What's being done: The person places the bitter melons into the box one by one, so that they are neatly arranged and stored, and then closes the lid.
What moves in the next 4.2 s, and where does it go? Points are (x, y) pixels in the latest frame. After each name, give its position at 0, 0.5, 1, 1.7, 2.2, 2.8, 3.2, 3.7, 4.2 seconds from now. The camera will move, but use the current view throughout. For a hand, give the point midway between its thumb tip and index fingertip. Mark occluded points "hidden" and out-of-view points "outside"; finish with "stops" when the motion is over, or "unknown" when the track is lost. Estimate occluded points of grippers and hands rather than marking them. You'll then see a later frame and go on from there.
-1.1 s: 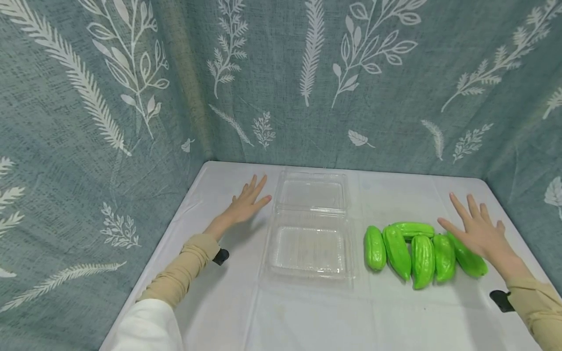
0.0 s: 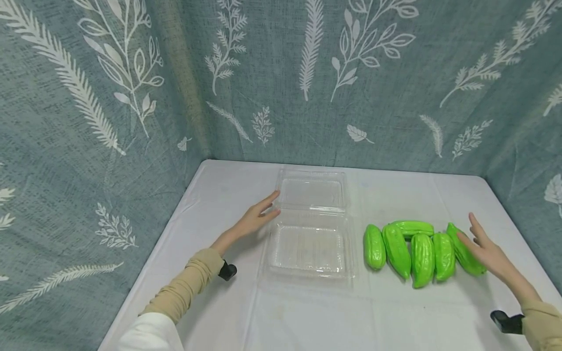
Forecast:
green bitter melon: (465, 251) (464, 248) (466, 246) (467, 245) (472, 242) (466, 229) (464, 227) (454, 223) (439, 220)
right hand: (449, 221) (449, 230) (451, 235) (456, 235) (463, 233) (457, 221) (455, 219) (446, 215) (430, 212)

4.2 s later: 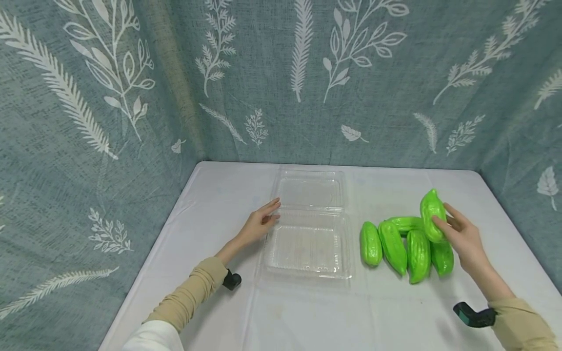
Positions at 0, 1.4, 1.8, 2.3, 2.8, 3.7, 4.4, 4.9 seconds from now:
green bitter melon: (433, 216) (383, 214) (367, 216) (345, 217) (323, 225) (303, 241) (294, 242) (283, 245)
right hand: (425, 209) (375, 204) (358, 206) (335, 209) (312, 216) (292, 230) (284, 231) (279, 237)

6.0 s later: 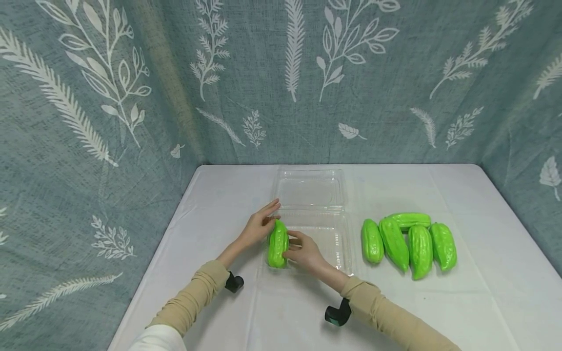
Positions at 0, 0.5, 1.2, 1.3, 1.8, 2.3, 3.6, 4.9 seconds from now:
right hand: (274, 241) (276, 239) (281, 237) (281, 236) (284, 228) (289, 226) (338, 210) (393, 205)

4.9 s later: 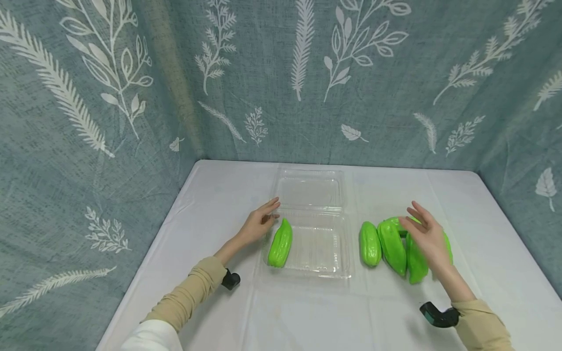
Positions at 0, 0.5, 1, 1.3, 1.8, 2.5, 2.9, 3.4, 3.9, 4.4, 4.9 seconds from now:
green bitter melon: (443, 251) (443, 251) (443, 251) (443, 251) (443, 251) (440, 251) (441, 251) (441, 251) (442, 251) (446, 247) (450, 233)
right hand: (394, 208) (418, 211) (432, 218) (435, 226) (431, 235) (428, 238) (428, 238) unknown

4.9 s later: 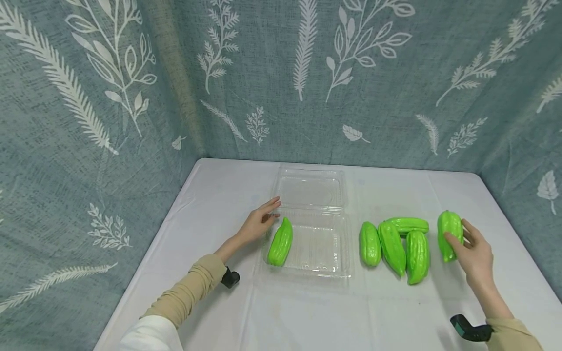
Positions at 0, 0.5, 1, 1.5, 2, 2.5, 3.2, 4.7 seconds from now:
green bitter melon: (450, 236) (444, 230) (429, 227) (413, 223) (395, 221) (376, 217) (352, 221) (316, 234)
right hand: (442, 224) (434, 219) (420, 214) (404, 210) (384, 208) (366, 205) (340, 210) (306, 222)

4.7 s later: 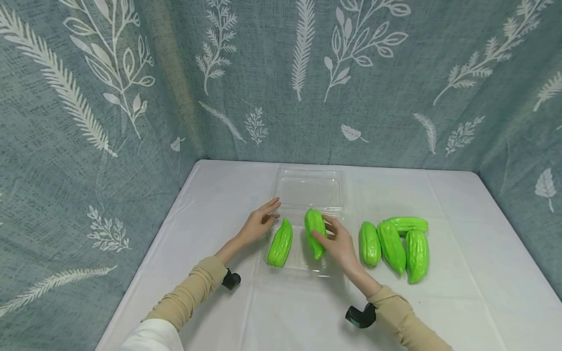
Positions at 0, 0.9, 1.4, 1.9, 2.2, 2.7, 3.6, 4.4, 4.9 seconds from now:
green bitter melon: (316, 233) (305, 240) (303, 242) (298, 244) stops
right hand: (306, 221) (295, 227) (292, 229) (288, 231) (289, 234) (289, 236) (289, 235) (292, 232) (295, 228)

